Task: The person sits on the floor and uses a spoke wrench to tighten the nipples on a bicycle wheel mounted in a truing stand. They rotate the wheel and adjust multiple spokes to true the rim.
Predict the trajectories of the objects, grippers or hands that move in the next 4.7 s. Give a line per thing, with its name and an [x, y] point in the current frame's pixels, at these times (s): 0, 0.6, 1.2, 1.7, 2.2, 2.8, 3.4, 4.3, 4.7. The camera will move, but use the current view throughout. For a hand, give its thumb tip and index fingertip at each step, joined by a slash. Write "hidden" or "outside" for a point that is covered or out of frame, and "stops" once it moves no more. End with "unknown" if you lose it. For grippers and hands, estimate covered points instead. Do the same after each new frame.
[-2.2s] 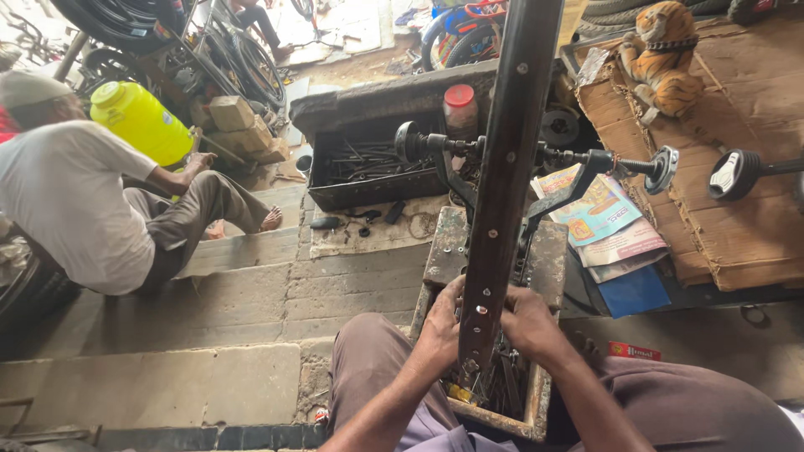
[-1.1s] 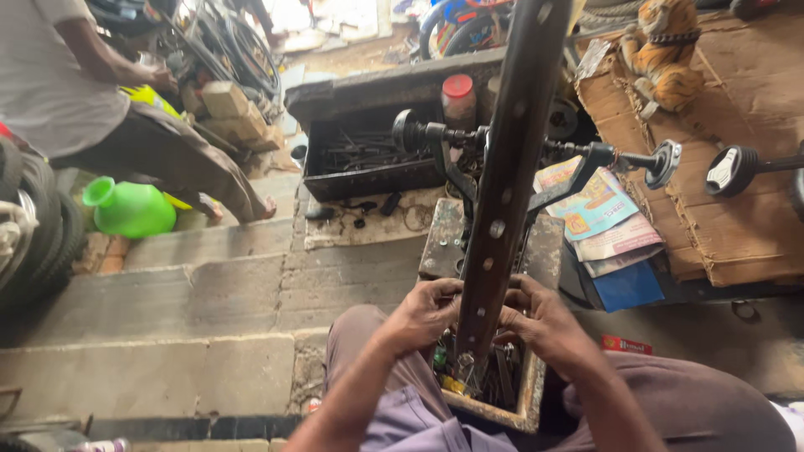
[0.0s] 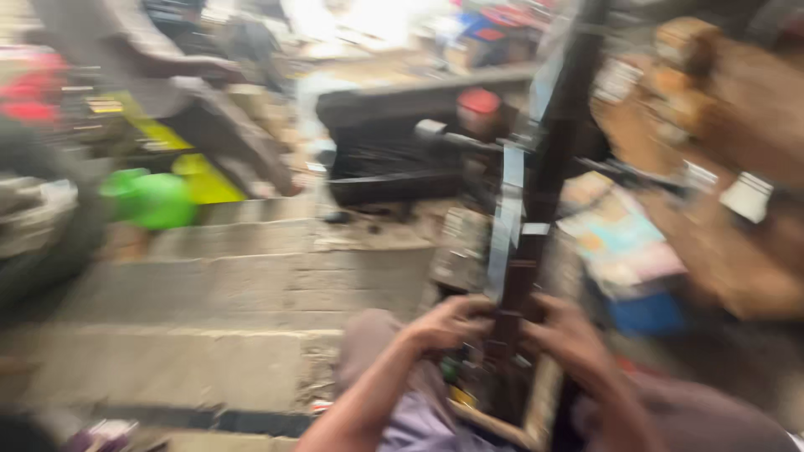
black spoked bicycle wheel: [540, 169] [581, 170] [557, 170] [566, 171] [561, 165] [582, 168] [587, 162] [570, 168] [558, 173]
left hand: [505, 329]/[507, 322] [497, 292]/[494, 282] [505, 331]/[490, 305] [498, 309]/[495, 291] [440, 236]/[434, 225] [435, 243]/[447, 230] [494, 290]/[490, 282] [490, 309]/[496, 299] [501, 318]/[495, 297]
right hand: [519, 329]/[514, 315] [511, 321]/[508, 310] [499, 345]/[496, 332] [517, 313]/[518, 306] [498, 316]/[501, 312] [508, 323]/[515, 304] [514, 307]/[514, 297] [499, 324]/[502, 319] [498, 333]/[489, 316]

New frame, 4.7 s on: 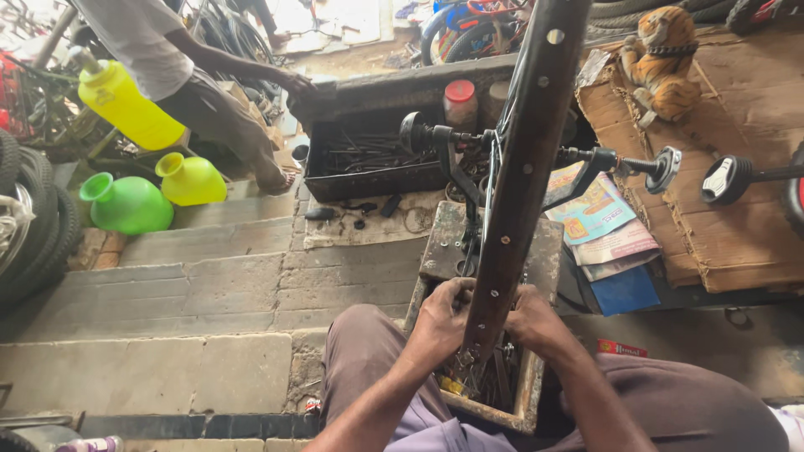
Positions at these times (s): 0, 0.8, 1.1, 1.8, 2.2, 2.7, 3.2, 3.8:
black spoked bicycle wheel: [529, 157] [516, 157] [528, 157] [521, 155] [502, 159] [500, 158] [538, 163] [542, 159]
left hand: [480, 302]/[474, 283] [473, 289]/[471, 272] [472, 290]/[472, 278] [474, 303]/[469, 286] [485, 307]/[484, 285] [471, 302]/[460, 275] [468, 291]/[468, 288] [481, 308]/[474, 277]
right hand: [478, 317]/[469, 302] [477, 306]/[470, 291] [483, 316]/[475, 308] [493, 318]/[476, 297] [493, 302]/[487, 287] [485, 299]/[479, 288] [484, 316]/[480, 306] [481, 321]/[476, 302]

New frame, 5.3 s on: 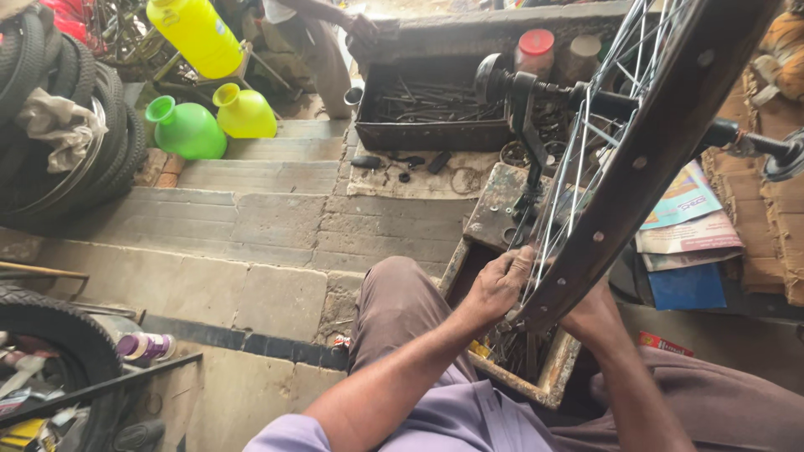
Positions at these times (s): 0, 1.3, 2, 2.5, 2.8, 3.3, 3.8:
black spoked bicycle wheel: [641, 138] [635, 136] [623, 132] [557, 144] [539, 148] [518, 149] [521, 156]
left hand: [529, 253]/[536, 258] [530, 253]/[539, 282] [531, 253]/[522, 239] [513, 298]/[520, 281] [525, 287]/[525, 264] [526, 290]/[522, 253] [550, 283]/[548, 265]
right hand: [537, 298]/[540, 279] [537, 292]/[540, 290] [555, 278]/[548, 271] [552, 292]/[546, 259] [550, 286]/[548, 248] [539, 284]/[541, 267] [560, 291]/[550, 258]

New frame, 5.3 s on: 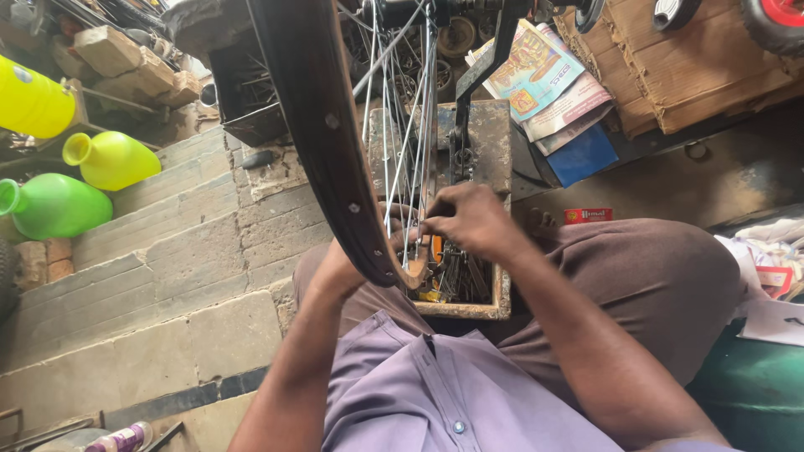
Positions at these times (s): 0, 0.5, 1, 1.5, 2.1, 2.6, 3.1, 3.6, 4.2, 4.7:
black spoked bicycle wheel: [339, 100] [320, 103] [309, 109] [295, 115] [296, 121] [294, 118] [294, 118] [344, 86] [362, 54] [380, 53]
small metal spoke wrench: [423, 229] [417, 183] [426, 190] [413, 225] [414, 229] [418, 223] [422, 212] [413, 221] [436, 190] [425, 223]
left hand: [416, 236]/[405, 216] [400, 216]/[405, 203] [415, 236]/[428, 222] [402, 206]/[412, 218] [405, 205]/[415, 223] [401, 205]/[395, 204] [401, 207]/[388, 192] [413, 223]/[412, 204] [426, 255]/[403, 218] [422, 244]/[420, 223]
right hand: [426, 224]/[429, 221] [417, 194]/[427, 153] [422, 191]/[426, 174] [421, 227]/[414, 212] [412, 241]/[424, 240] [424, 224]/[404, 217] [428, 214]/[423, 197] [425, 234]/[416, 211] [439, 201]/[437, 182] [420, 237]/[428, 212]

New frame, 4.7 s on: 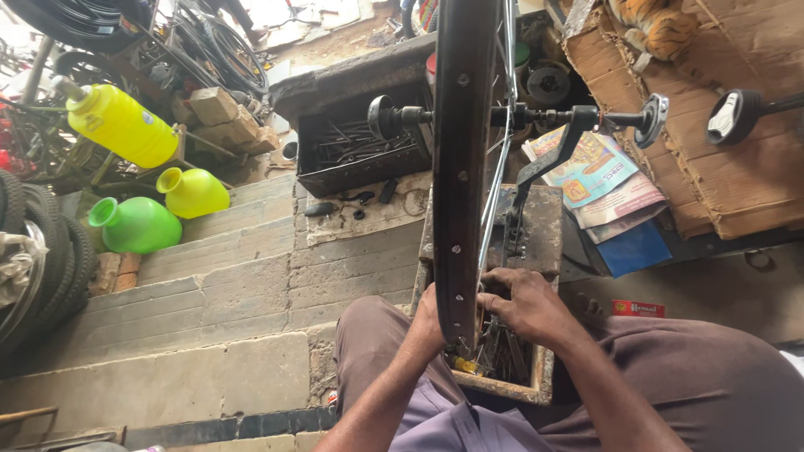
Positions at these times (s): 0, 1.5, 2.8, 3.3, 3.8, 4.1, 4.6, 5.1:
black spoked bicycle wheel: [465, 138] [522, 139] [500, 146] [481, 151] [475, 150] [477, 153] [483, 148] [484, 145]
small metal spoke wrench: [484, 288] hidden hidden [515, 267] [503, 270] [497, 272] hidden hidden
left hand: [475, 307]/[475, 287] [470, 275]/[467, 263] [456, 266]/[476, 261] [480, 295]/[492, 290] [462, 281]/[471, 276] [487, 278]/[489, 269] [483, 289]/[490, 279] [475, 286]/[470, 271]
right hand: [479, 299]/[486, 278] [491, 283]/[495, 277] [480, 287]/[477, 283] [509, 274]/[507, 259] [490, 308]/[480, 288] [489, 293]/[489, 277] [485, 298]/[479, 280] [484, 295]/[481, 293]

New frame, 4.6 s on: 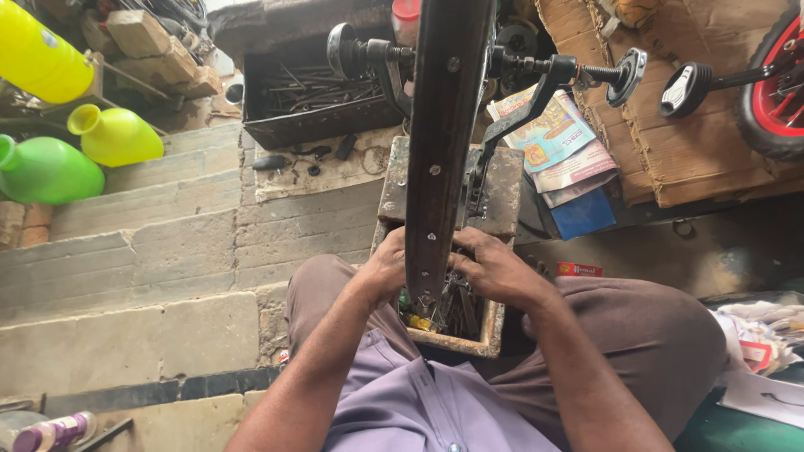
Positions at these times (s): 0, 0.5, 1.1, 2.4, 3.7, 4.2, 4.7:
black spoked bicycle wheel: [447, 100] [449, 98] [446, 102] [426, 117] [377, 115] [364, 112] [357, 105]
small metal spoke wrench: hidden hidden hidden [465, 230] [436, 245] [466, 221] [455, 219]
left hand: [441, 250]/[448, 240] [432, 247]/[428, 232] [428, 243]/[418, 223] [435, 265]/[446, 250] [422, 234]/[420, 224] [437, 224]/[441, 214] [404, 207]/[422, 200]
right hand: [441, 258]/[437, 241] [441, 256]/[438, 254] [442, 256]/[434, 238] [463, 242]/[460, 219] [447, 249]/[441, 237] [466, 214]/[466, 201] [442, 224]/[447, 207]

